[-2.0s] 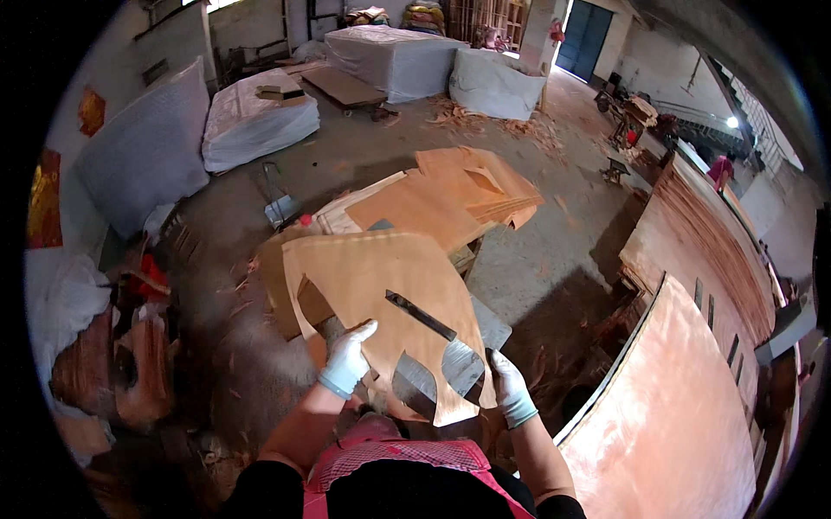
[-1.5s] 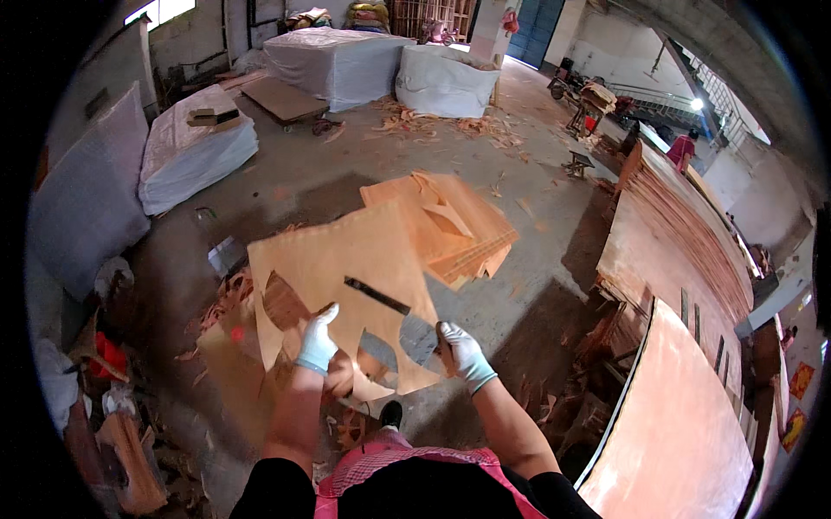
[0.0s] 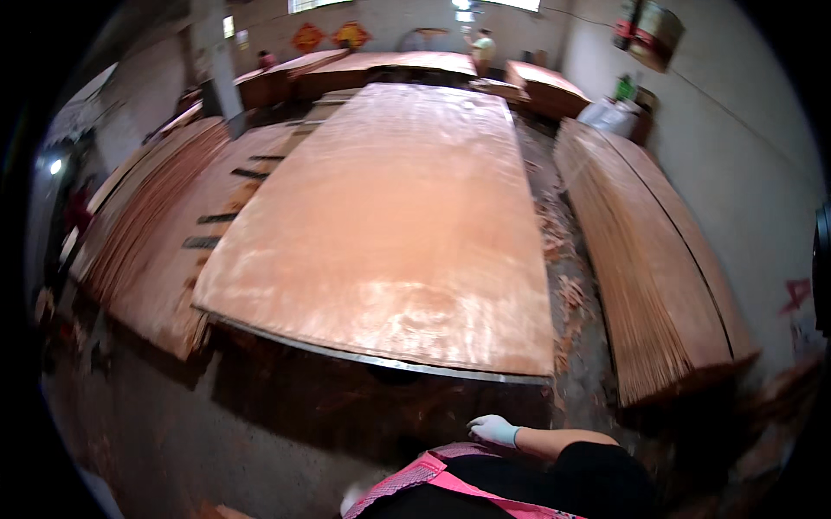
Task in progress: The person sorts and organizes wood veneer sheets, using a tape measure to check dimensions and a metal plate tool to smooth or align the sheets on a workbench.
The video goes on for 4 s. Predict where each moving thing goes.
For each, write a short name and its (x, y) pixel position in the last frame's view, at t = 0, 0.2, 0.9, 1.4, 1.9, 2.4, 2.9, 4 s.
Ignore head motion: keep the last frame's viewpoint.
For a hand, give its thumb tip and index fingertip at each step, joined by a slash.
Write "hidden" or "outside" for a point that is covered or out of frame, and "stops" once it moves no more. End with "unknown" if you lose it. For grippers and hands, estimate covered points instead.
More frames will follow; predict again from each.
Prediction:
long thin black and yellow rod: (675, 223) (675, 223) (675, 223) (675, 223) (675, 223) (704, 271) (703, 257) (614, 293)
left hand: (349, 468)/(353, 466) (377, 436)/(381, 436) (540, 399)/(537, 401) (596, 373)/(592, 377) (654, 338)/(649, 342) (678, 345)/(673, 350) (677, 364)/(671, 369) (585, 505)/(574, 499)
right hand: (471, 430)/(465, 431) (493, 457)/(487, 453) (597, 432)/(589, 429) (624, 425)/(618, 422) (690, 358)/(682, 356) (723, 349)/(726, 348) (720, 344)/(720, 340) (627, 398)/(618, 401)

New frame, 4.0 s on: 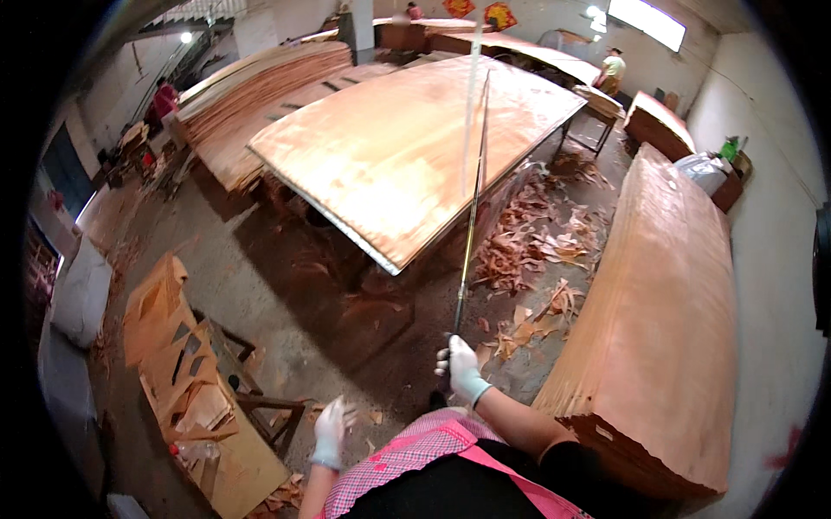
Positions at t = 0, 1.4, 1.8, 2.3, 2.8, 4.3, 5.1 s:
long thin black and yellow rod: (475, 208) (377, 159) (388, 146) (393, 140) (409, 135) stops
large thin veneer sheets: (415, 136) (415, 136) (403, 141) (398, 125) (408, 126) (415, 155) (414, 153)
left hand: (337, 403)/(342, 398) (278, 225)/(275, 228) (290, 210)/(286, 214) (294, 189)/(295, 197) (307, 179)/(307, 187) (310, 189)/(311, 192) (312, 188)/(311, 191)
right hand: (453, 338)/(445, 337) (395, 251)/(406, 253) (402, 248)/(404, 253) (356, 160)/(356, 166) (412, 258)/(406, 260) (389, 251)/(381, 254) (391, 257)/(386, 257)

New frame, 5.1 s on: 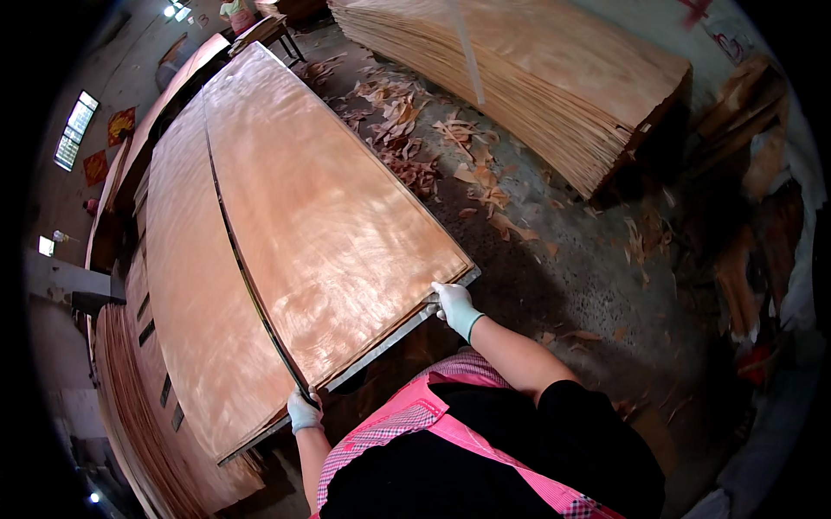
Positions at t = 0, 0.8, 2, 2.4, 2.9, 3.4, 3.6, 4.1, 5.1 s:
large thin veneer sheets: (266, 234) (262, 235) (237, 225) (237, 224) (257, 241) (270, 233) stops
right hand: (433, 283)/(430, 289) (446, 263)/(461, 253) (466, 265)/(460, 265) (460, 255)/(455, 255) (427, 285)/(437, 282) (439, 281)/(437, 284) (441, 280)/(439, 285) (452, 266)/(465, 254) (445, 271)/(432, 257)

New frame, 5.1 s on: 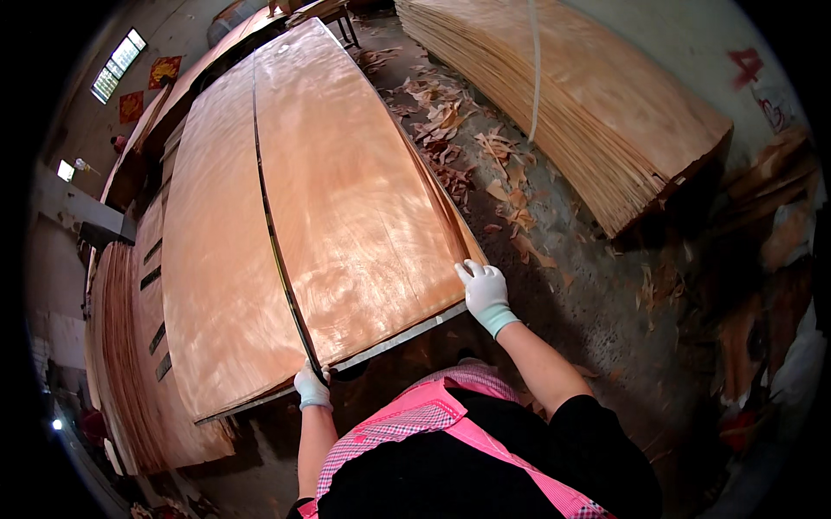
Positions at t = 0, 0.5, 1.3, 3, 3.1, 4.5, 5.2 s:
long thin black and yellow rod: (271, 227) (269, 225) (275, 244) (266, 241) (266, 241) (197, 281) (285, 400)
large thin veneer sheets: (296, 208) (294, 208) (295, 221) (235, 270) (230, 272) (174, 288) (193, 273)
left hand: (305, 357)/(313, 359) (305, 356)/(312, 359) (307, 356)/(315, 359) (285, 363)/(293, 366) (275, 367)/(284, 371) (170, 355)/(175, 355) (264, 359)/(269, 343)
right hand: (470, 281)/(460, 266) (456, 285)/(448, 270) (481, 262)/(481, 265) (462, 266)/(455, 243) (453, 273)/(445, 250) (261, 384)/(262, 393) (267, 392)/(267, 398)

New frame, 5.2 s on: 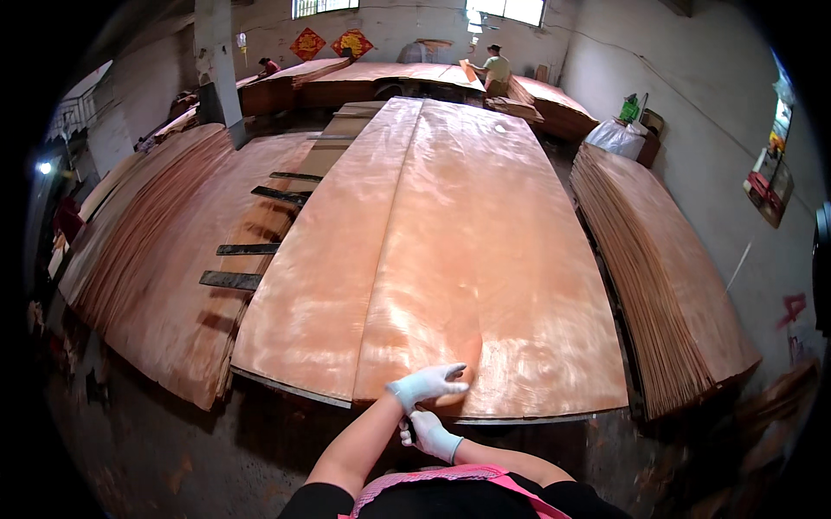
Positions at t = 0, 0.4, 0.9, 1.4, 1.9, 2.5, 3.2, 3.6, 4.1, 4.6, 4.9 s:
long thin black and yellow rod: (410, 426) (389, 425) (470, 421) (551, 414) (560, 417) hidden hidden hidden hidden (753, 390) (752, 392)
large thin veneer sheets: (435, 253) (462, 251) (499, 257) (535, 256) (581, 256) (559, 251) (669, 268) (724, 297) (718, 294) (706, 309) (704, 321)
left hand: (465, 381)/(466, 369) (391, 425)/(404, 430) (466, 436)/(463, 436) (481, 440)/(479, 438) (620, 332)/(607, 296) (578, 303)/(551, 282) (689, 313)/(677, 288) (755, 316)/(746, 296) (666, 374)/(663, 383) (659, 381)/(664, 382) (639, 399)/(642, 399)
right hand: (408, 409)/(403, 414) (413, 379)/(418, 372) (477, 323)/(466, 341) (560, 332)/(549, 346) (575, 341)/(563, 353) (570, 348)/(559, 362) (685, 347)/(674, 356) (750, 343)/(743, 341) (761, 341)/(755, 344) (751, 350)/(745, 353) (750, 352)/(743, 355)

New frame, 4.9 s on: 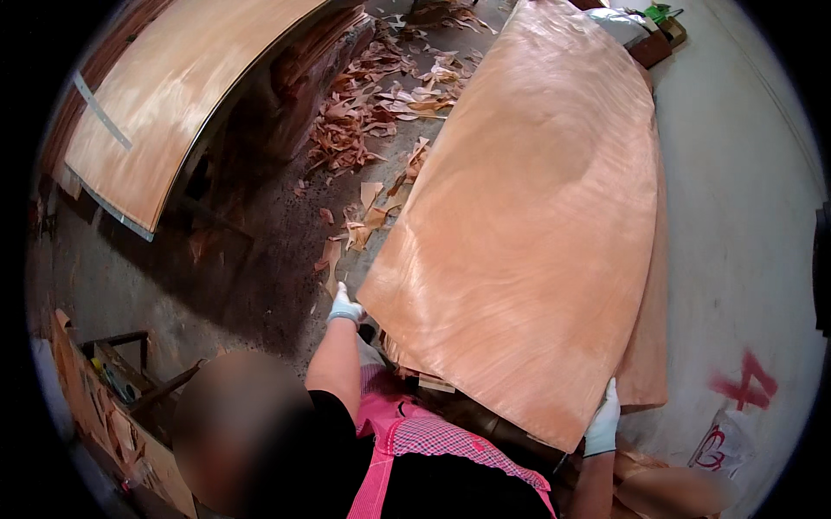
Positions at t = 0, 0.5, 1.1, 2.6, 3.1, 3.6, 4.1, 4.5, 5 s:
long thin black and yellow rod: (560, 463) (584, 461) (607, 458) (659, 394) (662, 395) (665, 400) (653, 397) (649, 397) (646, 398)
large thin veneer sheets: (532, 221) (554, 214) (634, 254) (648, 239) (608, 251) (596, 259) (607, 230) (619, 227) (609, 257)
left hand: (337, 280)/(362, 289) (312, 207)/(318, 185) (349, 337)/(352, 296) (488, 304)/(472, 301) (453, 319)/(451, 319) (439, 318)/(437, 318) (433, 323)/(431, 321) (421, 320)/(423, 314) (439, 321)/(433, 319)
right hand: (613, 376)/(596, 367) (607, 372)/(590, 366) (648, 388)/(634, 394) (685, 332)/(672, 333) (681, 329)/(669, 329) (684, 334)/(672, 337) (674, 334)/(664, 340) (671, 335)/(664, 341) (662, 350)/(656, 345)

